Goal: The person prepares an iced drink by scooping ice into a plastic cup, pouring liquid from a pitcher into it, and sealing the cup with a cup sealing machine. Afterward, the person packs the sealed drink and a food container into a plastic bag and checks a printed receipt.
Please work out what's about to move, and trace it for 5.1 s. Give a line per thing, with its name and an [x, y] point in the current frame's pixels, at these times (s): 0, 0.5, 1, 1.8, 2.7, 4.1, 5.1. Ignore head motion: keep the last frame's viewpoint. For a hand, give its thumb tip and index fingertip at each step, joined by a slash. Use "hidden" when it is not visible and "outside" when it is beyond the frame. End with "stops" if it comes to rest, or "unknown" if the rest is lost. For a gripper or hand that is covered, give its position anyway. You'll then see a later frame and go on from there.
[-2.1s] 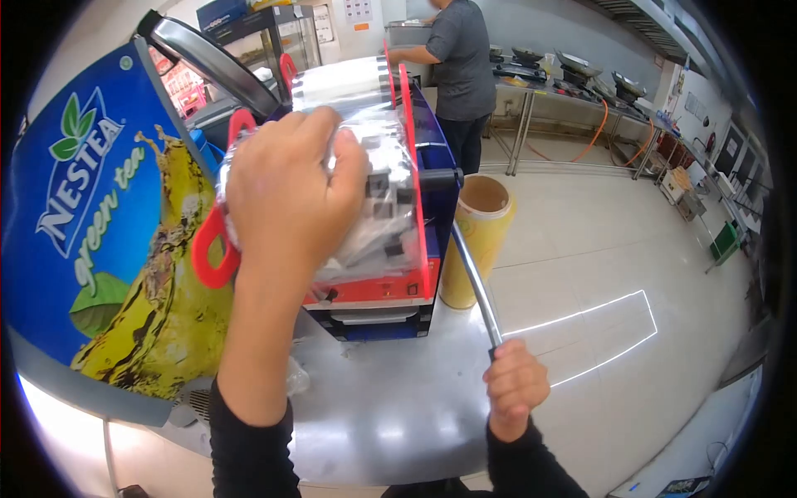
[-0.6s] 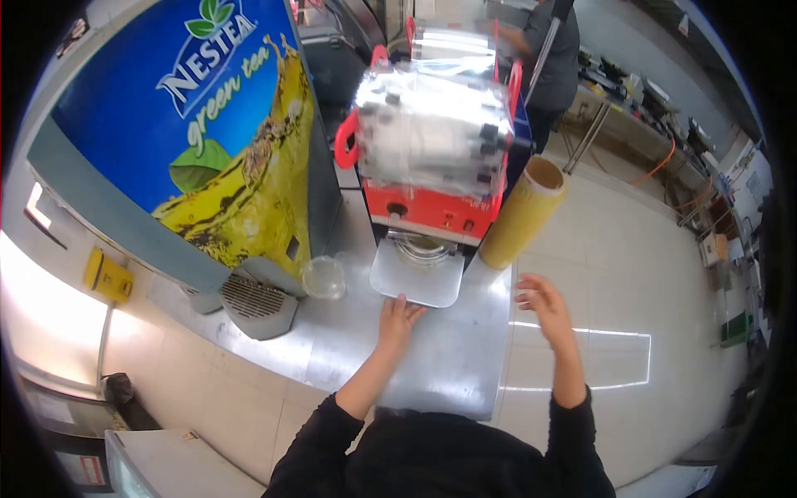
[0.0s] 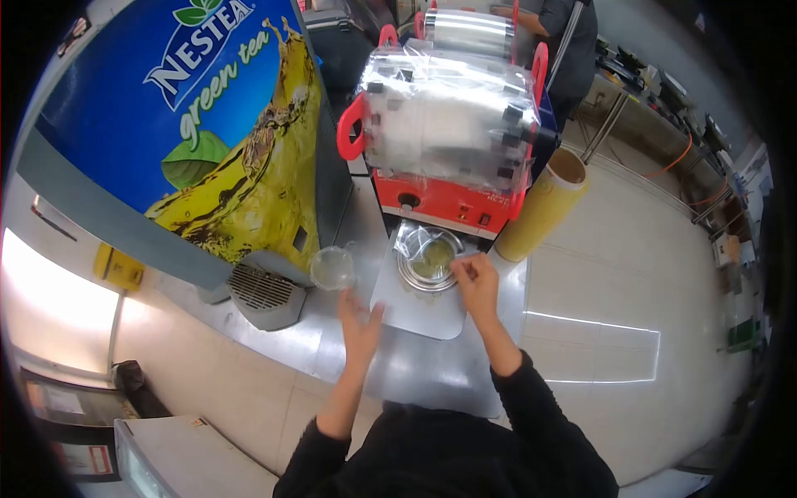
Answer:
sliding metal cup tray: [423, 296] [423, 296] [423, 296] [444, 238] hidden hidden hidden
sealed plastic cup of green drink: [431, 255] [437, 256] [440, 250] [217, 384] [80, 266] [208, 87] [284, 24]
left hand: [383, 307]/[351, 291] [420, 239]/[413, 227] [441, 284]/[402, 221] [264, 406]/[184, 381] [155, 394]/[146, 403] [200, 82]/[203, 76] [216, 33]/[214, 32]
right hand: [456, 264]/[463, 252] [461, 281]/[449, 279] [446, 267]/[435, 264] [446, 243]/[443, 256] [77, 267]/[74, 259] [191, 79]/[197, 70] [267, 17]/[269, 13]

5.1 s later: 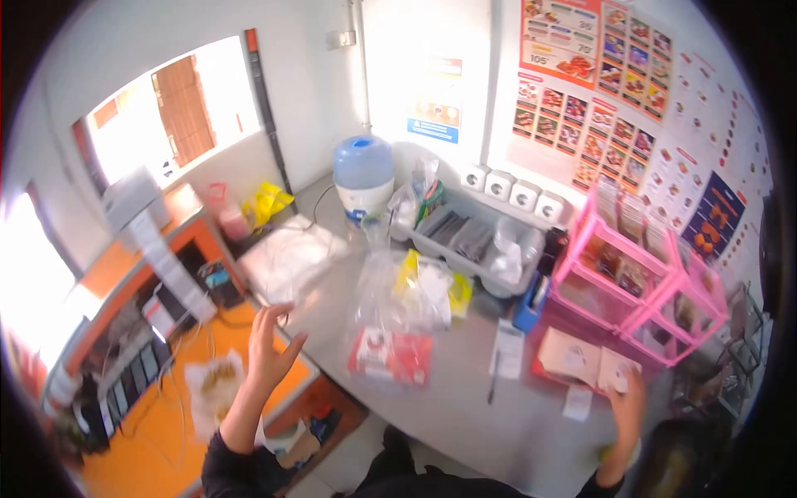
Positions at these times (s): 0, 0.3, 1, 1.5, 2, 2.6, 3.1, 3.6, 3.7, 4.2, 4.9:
small clear plastic bag: hidden hidden [432, 158] [440, 139] [451, 433] outside outside outside outside outside [191, 477]
left hand: [303, 335]/[289, 309] [383, 172]/[380, 165] [431, 175]/[427, 170] [408, 131]/[441, 167] [460, 429]/[463, 386] outside outside/[232, 488] outside/[181, 497] outside/[202, 494] [197, 483]/[200, 480] [183, 470]/[193, 475]
right hand: [608, 391]/[626, 370] [441, 168]/[442, 171] [432, 146]/[434, 147] [450, 154]/[445, 147] [501, 435]/[512, 398] outside [243, 492]/[236, 484] [209, 494]/[206, 489] outside outside/[221, 491] outside/[210, 492]

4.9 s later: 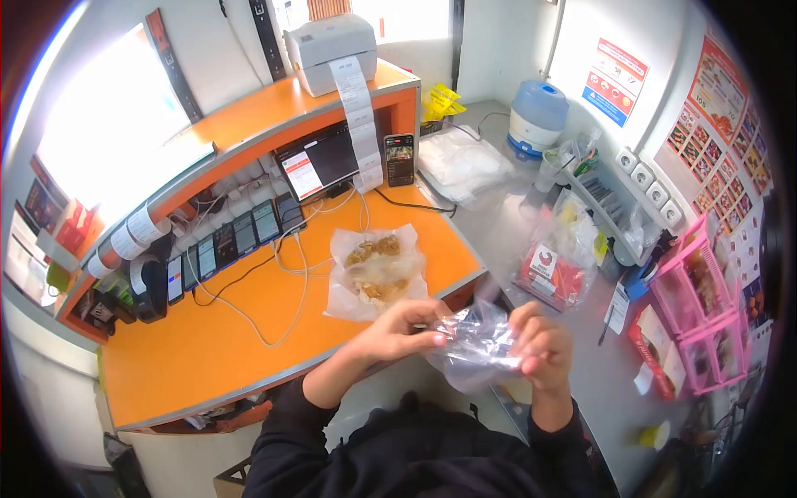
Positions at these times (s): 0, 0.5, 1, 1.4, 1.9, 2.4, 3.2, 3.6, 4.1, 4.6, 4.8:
sealed plastic cup of green drink: [654, 436] [654, 436] [654, 436] [651, 434] [626, 377] [598, 382] [602, 381] [608, 382] [616, 383] [624, 380] [627, 379]
small clear plastic bag: [476, 345] [470, 358] [590, 348] [622, 374] [604, 378] [609, 384] [615, 382] [622, 381] [631, 380] [639, 377] [642, 376]
left hand: [445, 340]/[441, 349] [452, 355]/[465, 344] [589, 330]/[580, 300] [610, 373]/[613, 356] [598, 380]/[597, 368] [596, 372]/[595, 376] [604, 372]/[603, 369] [613, 379]/[610, 379] [619, 380]/[616, 378] [634, 377]/[632, 376] [637, 373]/[636, 372]
right hand: [514, 370]/[519, 358] [523, 382]/[513, 379] [575, 377]/[580, 378] [655, 430]/[674, 415] [632, 392]/[640, 363] [618, 392]/[618, 384] [627, 385]/[626, 377] [637, 380]/[638, 380] [648, 374]/[648, 370] [651, 365]/[647, 363] [649, 373]/[655, 366]

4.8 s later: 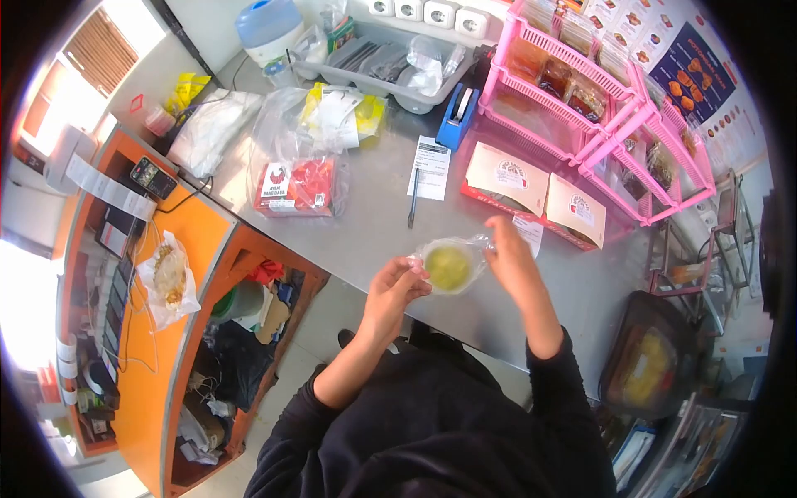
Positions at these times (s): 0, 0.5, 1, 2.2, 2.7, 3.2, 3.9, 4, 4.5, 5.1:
sealed plastic cup of green drink: [448, 266] [447, 279] [229, 262] [299, 250] [341, 257] [342, 258] [333, 265] [331, 268] [330, 267] [315, 261]
small clear plastic bag: [451, 263] [449, 262] [315, 211] [318, 239] [357, 245] [353, 240] [342, 254] [340, 257] [336, 257] [320, 258]
left hand: [416, 268]/[420, 264] [426, 255]/[443, 251] [305, 241]/[300, 224] [314, 216]/[314, 197] [342, 237]/[330, 218] [347, 244]/[339, 243] [334, 248]/[333, 240] [334, 254]/[334, 250] [331, 248]/[335, 251] [111, 204]/[105, 213]
right hand: [480, 248]/[487, 233] [452, 258]/[452, 222] [294, 196]/[275, 165] [317, 233]/[308, 224] [348, 244]/[349, 234] [349, 224]/[355, 221] [336, 243]/[338, 240] [334, 249]/[336, 246] [339, 250]/[336, 245] [314, 262]/[333, 231]

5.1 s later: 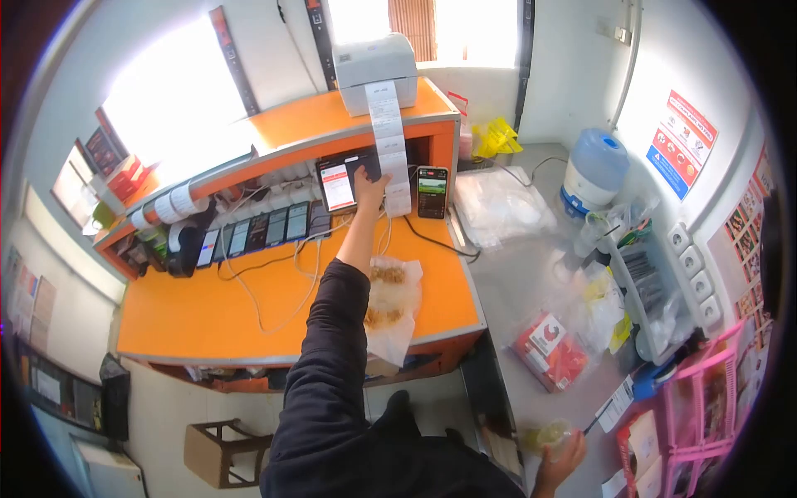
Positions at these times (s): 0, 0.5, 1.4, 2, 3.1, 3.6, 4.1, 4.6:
sealed plastic cup of green drink: [543, 437] [558, 434] [558, 434] [575, 428] [586, 418] [600, 298] [614, 305] [625, 311]
small clear plastic bag: [544, 436] [558, 433] [558, 433] [572, 430] [582, 417] [597, 296] [613, 304] [625, 310]
large clear plastic bag: [558, 331] [558, 331] [558, 331] [558, 331] [564, 328] [547, 313] [543, 323] [542, 325]
small white printed label: [397, 203] [390, 212] [652, 422] [576, 430] hidden hidden hidden hidden
left hand: [387, 175]/[368, 170] [383, 184]/[384, 181] [555, 437]/[594, 383] [583, 419]/[588, 401] [601, 269]/[598, 263] [583, 259]/[579, 266] [570, 251]/[566, 252] [622, 232]/[614, 223]
right hand: [551, 445]/[576, 434] [386, 177]/[385, 173] [658, 436]/[657, 435] [585, 452]/[593, 448] [577, 439]/[597, 404] [594, 323]/[615, 283] [520, 308]/[525, 291] [619, 411]/[624, 416]

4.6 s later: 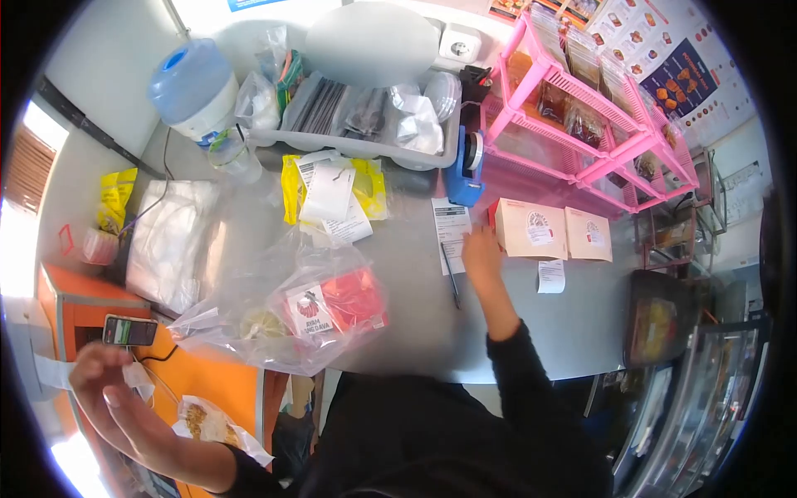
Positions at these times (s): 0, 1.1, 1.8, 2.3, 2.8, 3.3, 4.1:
short printed paper receipt: [452, 234] [339, 188] hidden hidden hidden hidden [320, 237]
left hand: [108, 391]/[105, 363] [322, 181]/[313, 163] outside outside outside outside outside/[239, 465]
right hand: [464, 240]/[476, 237] [352, 176]/[362, 168] [164, 459]/[155, 426] unknown

